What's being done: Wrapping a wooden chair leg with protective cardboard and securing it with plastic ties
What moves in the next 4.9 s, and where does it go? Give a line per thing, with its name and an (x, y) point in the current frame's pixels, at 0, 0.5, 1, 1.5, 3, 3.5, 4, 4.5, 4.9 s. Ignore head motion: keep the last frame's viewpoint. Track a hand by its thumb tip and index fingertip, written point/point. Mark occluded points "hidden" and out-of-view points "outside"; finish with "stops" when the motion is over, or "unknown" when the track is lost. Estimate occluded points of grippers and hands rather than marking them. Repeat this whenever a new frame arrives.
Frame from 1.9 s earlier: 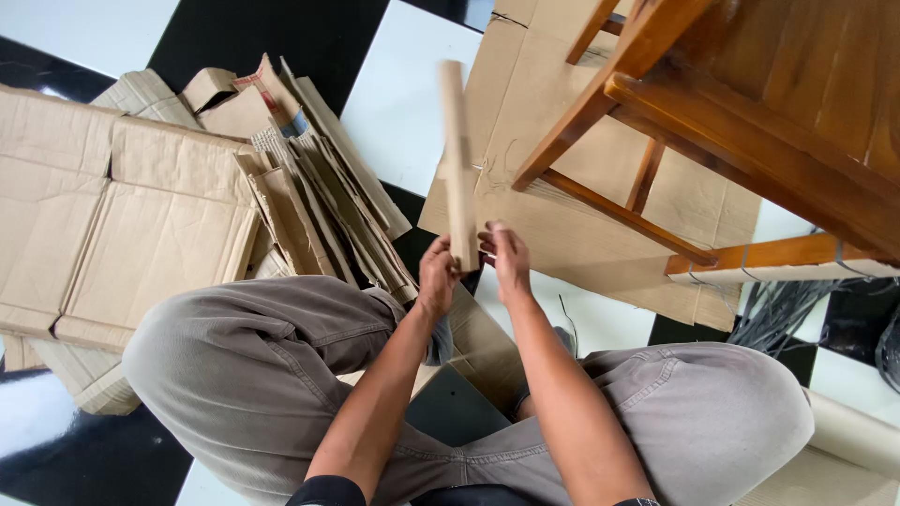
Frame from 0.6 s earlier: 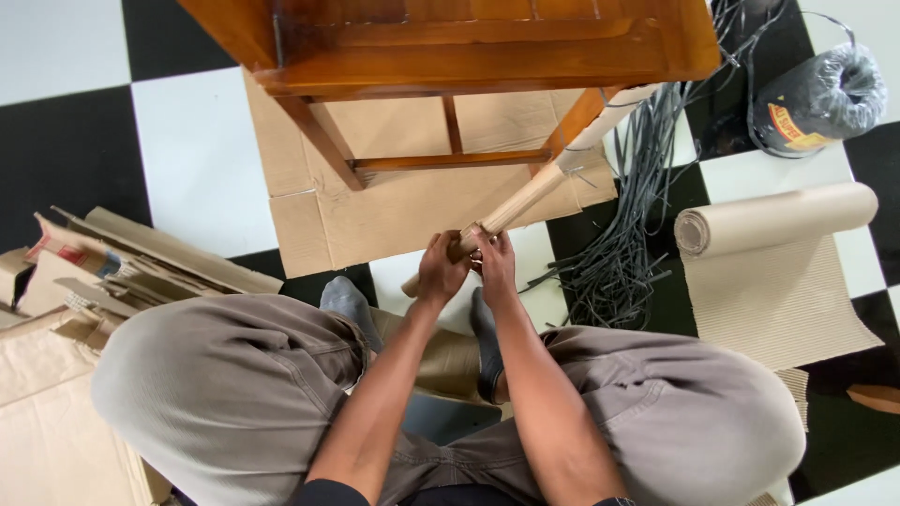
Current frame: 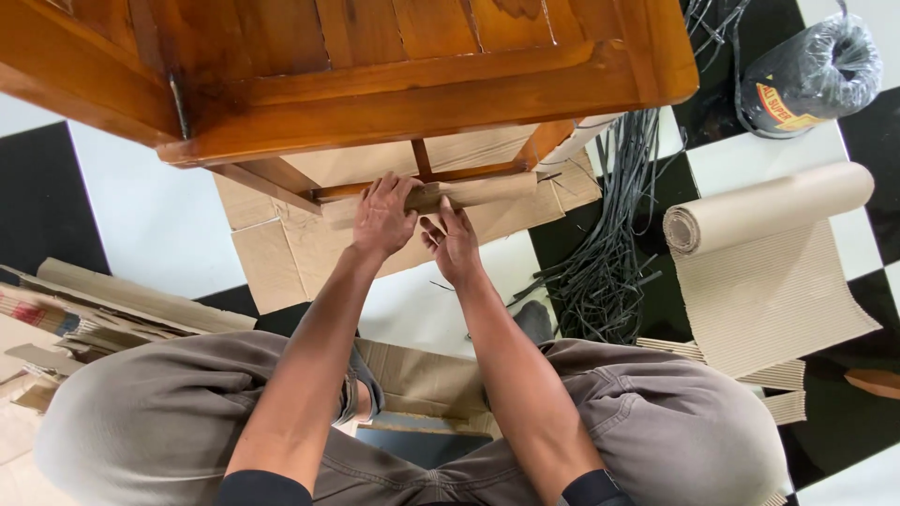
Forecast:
folded brown cardboard sleeve: (433, 198) (420, 178) (424, 175) (429, 177) (435, 188) stops
short black plastic tie: (450, 288) (450, 288) (450, 288) (450, 288) (487, 286) (521, 251) (522, 248) (512, 255) (519, 222)
left hand: (415, 214)/(419, 188) (408, 195)/(411, 169) (402, 198)/(406, 180) (406, 199)/(405, 188) (449, 261)/(450, 253) (495, 247)/(488, 241) (489, 226)/(487, 226) (478, 220)/(477, 221) (489, 224)/(487, 218)
right hand: (443, 195)/(442, 198) (443, 188)/(439, 195) (468, 189)/(467, 161) (471, 198)/(467, 165) (493, 316)/(479, 294) (513, 246)/(507, 242) (499, 254)/(504, 248) (493, 279)/(498, 257) (491, 230)/(491, 234)

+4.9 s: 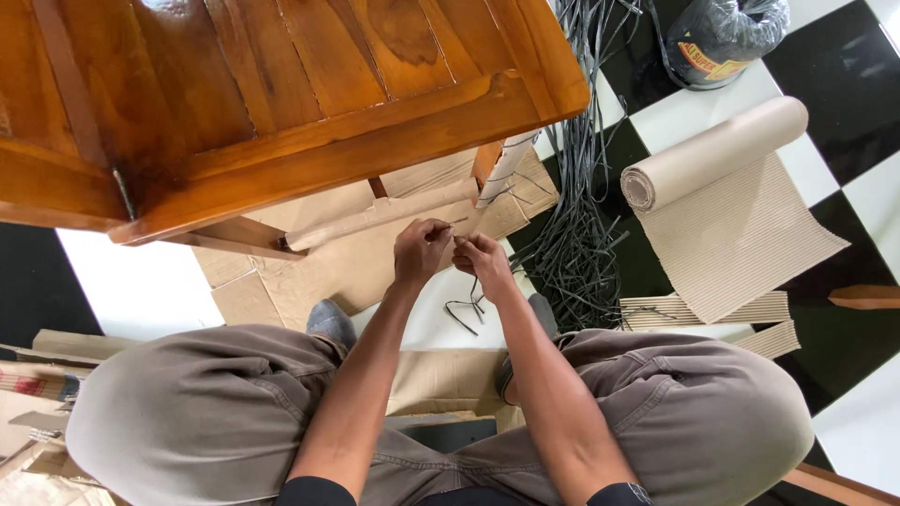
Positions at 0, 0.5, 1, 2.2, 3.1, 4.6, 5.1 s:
short black plastic tie: (457, 236) (469, 225) (450, 230) (463, 203) hidden (459, 183) (456, 193)
left hand: (451, 235)/(448, 229) (446, 209)/(445, 188) (445, 208)/(441, 214) (462, 187)/(450, 195) (454, 189)/(446, 197) (455, 185)/(441, 195) (460, 187)/(451, 191)
right hand: (455, 240)/(457, 243) (474, 238)/(474, 246) (459, 201)/(455, 199) (460, 212)/(461, 212) (458, 174)/(465, 177) (475, 184)/(463, 190) (459, 209)/(468, 187)

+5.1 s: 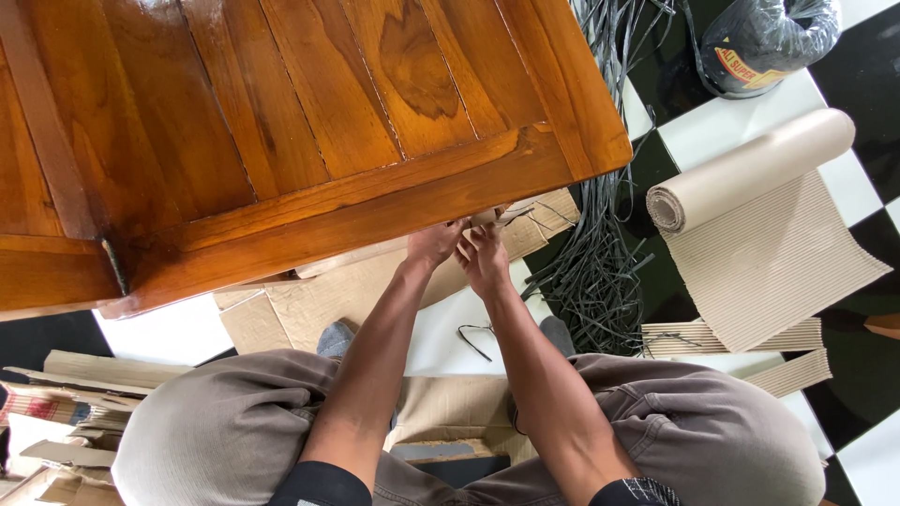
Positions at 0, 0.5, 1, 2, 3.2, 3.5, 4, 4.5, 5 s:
left hand: (472, 217)/(462, 219) (466, 220)/(456, 219) (462, 221)/(456, 217) (468, 210)/(457, 213) (477, 233)/(476, 224) (474, 236)/(476, 226) (469, 236)/(474, 228) (467, 232)/(470, 223) (472, 224)/(450, 224)
right hand: (470, 238)/(479, 212) (461, 234)/(466, 219) (472, 224)/(467, 235) (473, 235)/(471, 236) (475, 242)/(472, 245) (483, 237)/(480, 237) (483, 236)/(489, 230) (474, 236)/(473, 235) (479, 231)/(477, 233)

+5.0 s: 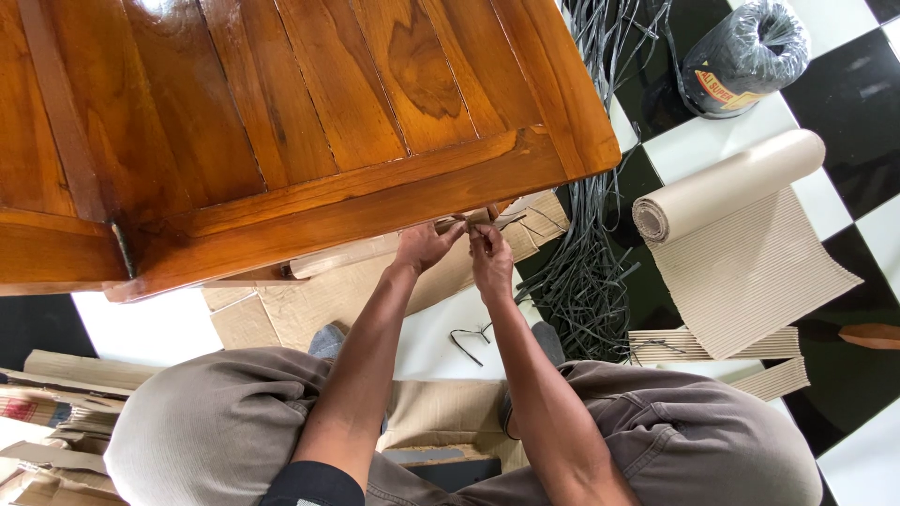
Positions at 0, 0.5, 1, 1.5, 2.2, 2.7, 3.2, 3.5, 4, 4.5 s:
left hand: (466, 226)/(445, 226) (466, 223)/(455, 223) (456, 220)/(448, 225) (461, 221)/(449, 233) (451, 215)/(449, 224) (455, 217)/(452, 225) (458, 219)/(449, 228) (463, 225)/(454, 221) stops
right hand: (473, 232)/(470, 234) (467, 232)/(468, 229) (469, 238)/(472, 238) (472, 244)/(473, 238) (468, 247)/(469, 244) (466, 250)/(466, 239) (469, 238)/(475, 243) stops

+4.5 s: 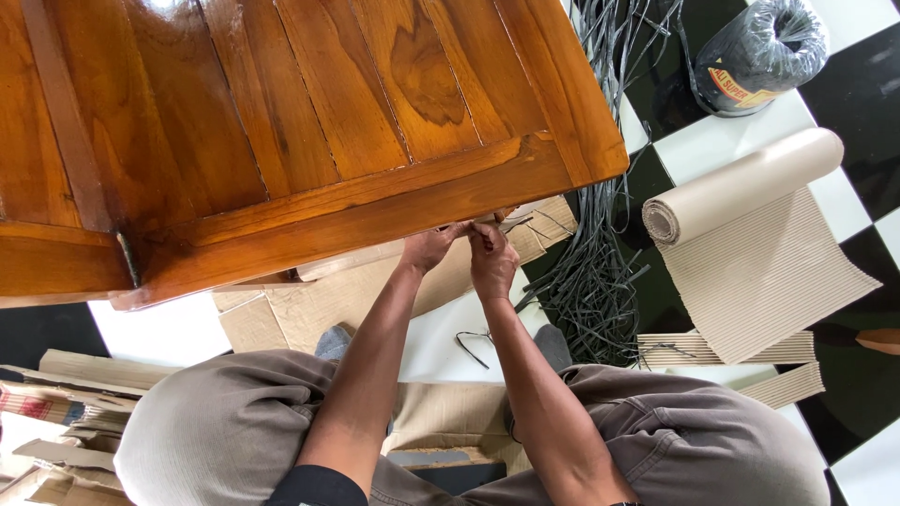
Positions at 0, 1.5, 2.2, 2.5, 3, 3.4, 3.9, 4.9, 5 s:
left hand: (474, 221)/(466, 232) (476, 232)/(453, 246) (474, 229)/(454, 241) (475, 232)/(451, 246) (474, 237)/(455, 239) stops
right hand: (471, 232)/(473, 228) (477, 233)/(475, 229) (472, 238)/(471, 233) (471, 237)/(471, 233) (468, 238)/(470, 233) (469, 238)/(472, 233) (467, 240)/(470, 235) (467, 245)/(472, 245) (468, 245)/(472, 247)

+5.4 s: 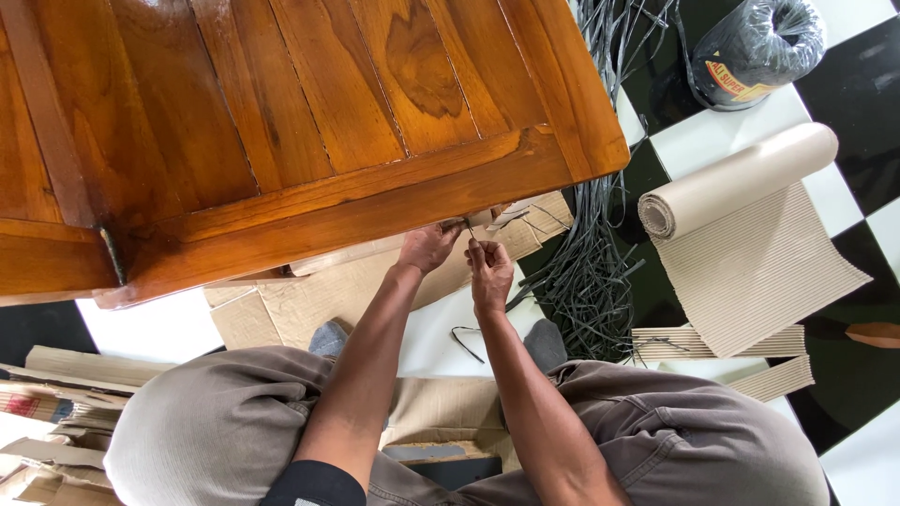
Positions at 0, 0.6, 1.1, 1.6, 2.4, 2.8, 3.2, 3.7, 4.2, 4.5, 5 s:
black plastic tie: hidden hidden hidden hidden hidden hidden (572, 298) (587, 273) (534, 284) (524, 279) (489, 262)
left hand: (468, 227)/(455, 235) (462, 230)/(465, 226) (466, 226)/(469, 221) (457, 233)/(454, 208) (428, 328)/(429, 318) (459, 337)/(465, 329) (483, 340)/(486, 332) (485, 326)/(487, 320) (532, 284)/(531, 279) (529, 278)/(527, 278) (495, 256)/(498, 258)
right hand: (471, 239)/(473, 246) (471, 240)/(471, 248) (462, 247)/(463, 254) (462, 264)/(461, 261) (488, 316)/(488, 311) (515, 312)/(512, 307) (560, 309)/(563, 300) (578, 289)/(583, 280) (541, 287)/(545, 276) (530, 300)/(533, 284) (617, 292)/(635, 287)

